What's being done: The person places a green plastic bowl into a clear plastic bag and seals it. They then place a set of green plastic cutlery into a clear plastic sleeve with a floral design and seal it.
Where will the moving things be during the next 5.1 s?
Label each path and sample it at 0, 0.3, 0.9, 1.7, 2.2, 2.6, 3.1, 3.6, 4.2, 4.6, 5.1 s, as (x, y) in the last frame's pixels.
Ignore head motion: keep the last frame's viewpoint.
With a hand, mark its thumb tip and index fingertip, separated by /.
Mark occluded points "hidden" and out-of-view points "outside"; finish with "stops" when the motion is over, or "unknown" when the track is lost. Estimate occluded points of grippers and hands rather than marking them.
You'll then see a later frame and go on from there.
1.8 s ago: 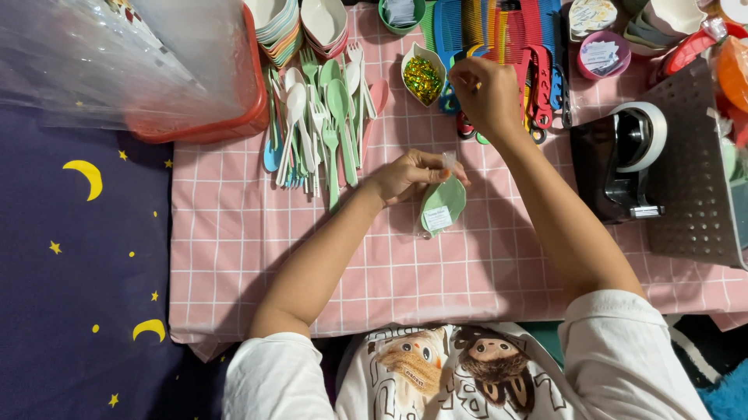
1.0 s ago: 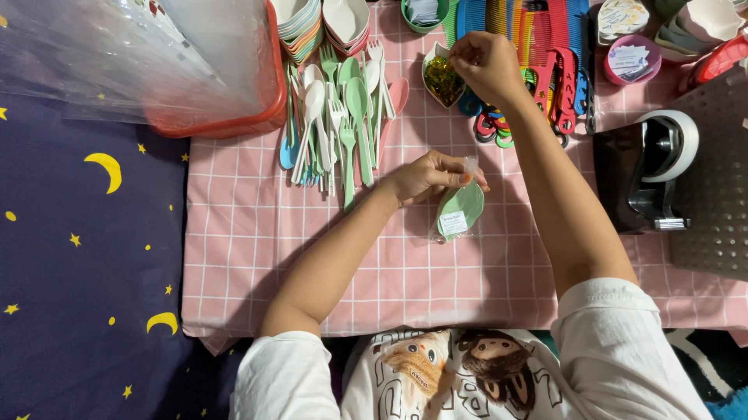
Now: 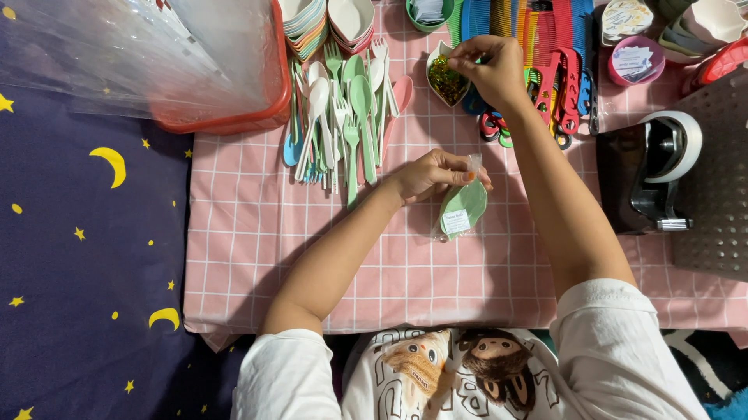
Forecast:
green leaf-shaped bowl in clear bag: (463, 205) (467, 184) (467, 185) (457, 190) (456, 201) (439, 227) (447, 197) (455, 198) (448, 191) (452, 192) (455, 198)
gold twist tie: (448, 60) (467, 85) (464, 150) (453, 157) (460, 170) (455, 199) (462, 164) (460, 164) (461, 158) (461, 161) (468, 162)
left hand: (474, 176)/(486, 184) (464, 156)/(475, 156) (464, 153)/(462, 147) (454, 157)/(445, 153) (465, 164)/(458, 155) (462, 203)/(450, 189) (466, 159)/(464, 149) (460, 164)/(457, 151) (460, 159)/(461, 148) (455, 164)/(460, 159) (467, 178)/(469, 167)
right hand: (447, 59)/(450, 58) (472, 84)/(469, 82) (468, 151)/(473, 143) (467, 163)/(462, 161) (460, 170)/(474, 149) (454, 206)/(444, 179) (456, 165)/(459, 160) (456, 166)/(460, 162) (463, 156)/(466, 151) (463, 156)/(468, 151) (463, 157)/(471, 153)

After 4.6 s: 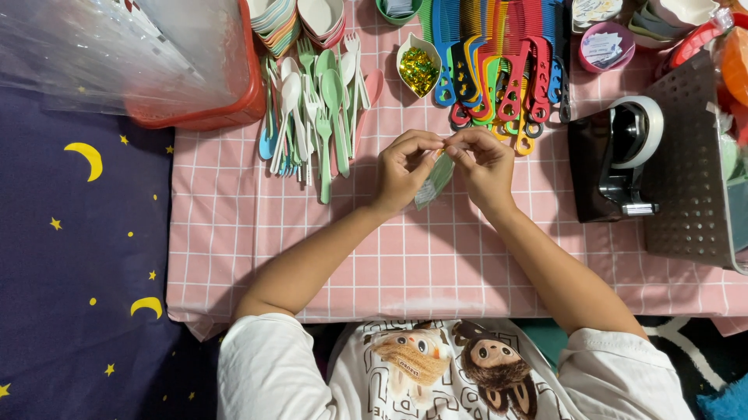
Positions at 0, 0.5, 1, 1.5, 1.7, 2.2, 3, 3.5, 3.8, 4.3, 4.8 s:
green leaf-shaped bowl in clear bag: (435, 181) (438, 186) (439, 185) (428, 179) (424, 180) (431, 191) (423, 192) (426, 191) (424, 184) (433, 181) (435, 181)
gold twist tie: (443, 149) (450, 150) (450, 147) (438, 149) (436, 150) (438, 153) (429, 158) (429, 152) (435, 145) stops
left hand: (437, 153)/(442, 147) (448, 165)/(449, 155) (444, 162)/(448, 155) (433, 153)/(434, 146) (433, 150)/(431, 146) (432, 156)/(433, 154) (428, 160)/(428, 161) (428, 157)/(428, 140) (433, 151)/(433, 146) (438, 151)/(442, 141) (434, 145)/(436, 143)
right hand: (445, 145)/(451, 140) (446, 146)/(454, 142) (450, 138)/(455, 134) (439, 147)/(445, 139) (436, 148)/(442, 143) (439, 150)/(445, 151) (430, 159)/(433, 165) (432, 152)/(434, 151) (438, 145)/(443, 140) stops

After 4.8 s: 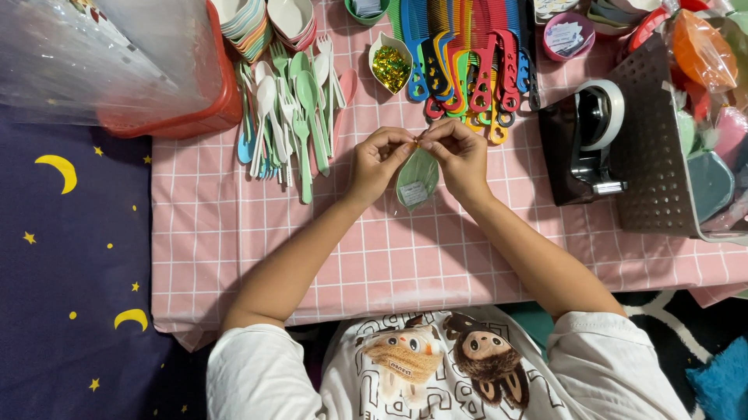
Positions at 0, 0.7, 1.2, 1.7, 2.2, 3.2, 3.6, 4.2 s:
green leaf-shaped bowl in clear bag: (417, 178) (421, 181) (423, 181) (424, 182) (421, 187) (406, 193) (406, 197) (421, 187)
gold twist tie: (417, 142) (417, 148) (418, 147) (417, 149) (414, 152) (417, 154) (416, 160) (410, 152)
left hand: (413, 144)/(415, 141) (415, 150)/(412, 149) (414, 150)/(412, 149) (412, 152)/(409, 153) (412, 152)/(410, 151) (418, 153)/(420, 145) (415, 164)/(415, 159) (405, 139)/(410, 147)
right hand: (420, 140)/(426, 139) (420, 142)/(426, 143) (419, 144)/(426, 143) (417, 147)/(423, 147) (415, 149)/(416, 149) (412, 144)/(414, 140) (416, 144)/(417, 144) (425, 167)/(418, 135)

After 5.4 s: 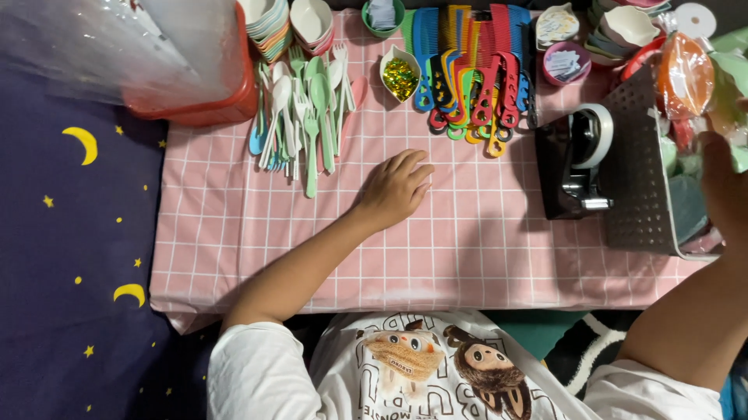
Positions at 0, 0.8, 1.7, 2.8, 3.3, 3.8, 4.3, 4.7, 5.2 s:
clear plastic sleeve: hidden hidden hidden (466, 103) (454, 125) (506, 147) (420, 217) (427, 217) (431, 208)
left hand: (424, 184)/(430, 169) (165, 54)/(141, 37) (210, 39)/(215, 42) (370, 150)/(378, 147) (357, 150)/(367, 139) (343, 120)/(337, 95) (387, 151)/(378, 111) (392, 150)/(393, 122) (257, 21)/outside
right hand: (701, 135)/(714, 140) (430, 178)/(421, 172) (430, 181)/(423, 174) (522, 82)/(509, 104) (503, 89)/(494, 93) (537, 88)/(474, 125) (408, 169)/(404, 165) (407, 162)/(408, 158) (414, 156)/(413, 156)

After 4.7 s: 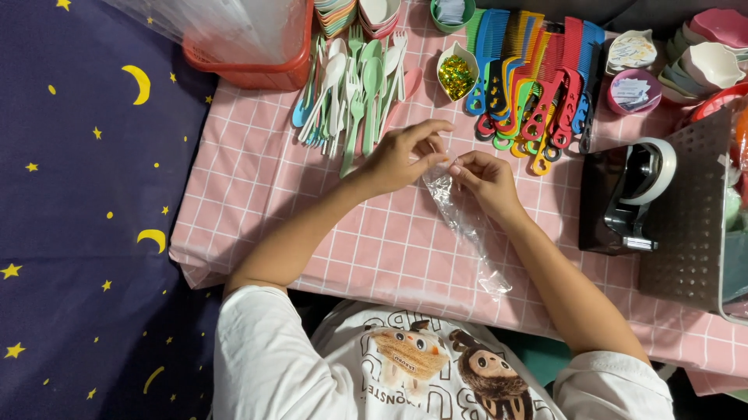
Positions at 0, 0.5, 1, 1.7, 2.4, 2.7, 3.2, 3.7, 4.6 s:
clear plastic sleeve: (463, 226) (467, 219) (466, 218) (465, 222) (467, 222) (475, 223) (483, 245) (466, 230) (454, 221)
floral paper card: hidden hidden hidden hidden outside (381, 13) (455, 148) (494, 133) (538, 112)
left hand: (443, 153)/(451, 125) (340, 0)/outside (300, 41)/(302, 26) (292, 92)/(292, 85) outside (412, 6)/(412, 6) (457, 101)/(458, 83) (466, 125)/(474, 122) (482, 146)/(477, 141)
right hand: (452, 167)/(453, 164) (460, 163)/(459, 163) (460, 161)/(458, 160) (457, 162)/(455, 161) (465, 159)/(461, 154) (477, 152)/(471, 143) (487, 157)/(473, 151) (487, 153)/(480, 165) (512, 145)/(507, 154)

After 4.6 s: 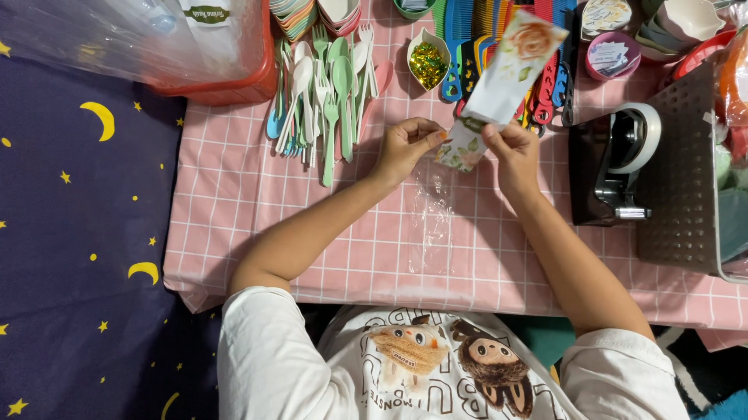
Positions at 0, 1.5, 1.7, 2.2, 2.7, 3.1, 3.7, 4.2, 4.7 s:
clear plastic sleeve: (432, 212) (428, 219) (426, 219) (418, 219) (407, 218) (410, 219) (414, 221) (426, 223) (421, 224)
floral paper card: (503, 90) (567, 95) (558, 92) (535, 85) (535, 88) (532, 89) (494, 96) (488, 118) (475, 132)
left hand: (450, 133)/(445, 128) (456, 151)/(449, 137) (452, 147)/(446, 134) (452, 142)/(451, 139) (448, 136)/(451, 137) (448, 142)/(449, 130) (448, 150)/(445, 123) (453, 151)/(446, 107) (451, 148)/(446, 109)
right hand: (481, 127)/(477, 137) (505, 117)/(519, 117) (503, 121)/(518, 122) (491, 128)/(502, 118) (488, 124)/(500, 111) (488, 124)/(499, 115) (476, 127)/(479, 118) (472, 135)/(480, 122) (461, 140)/(470, 135)

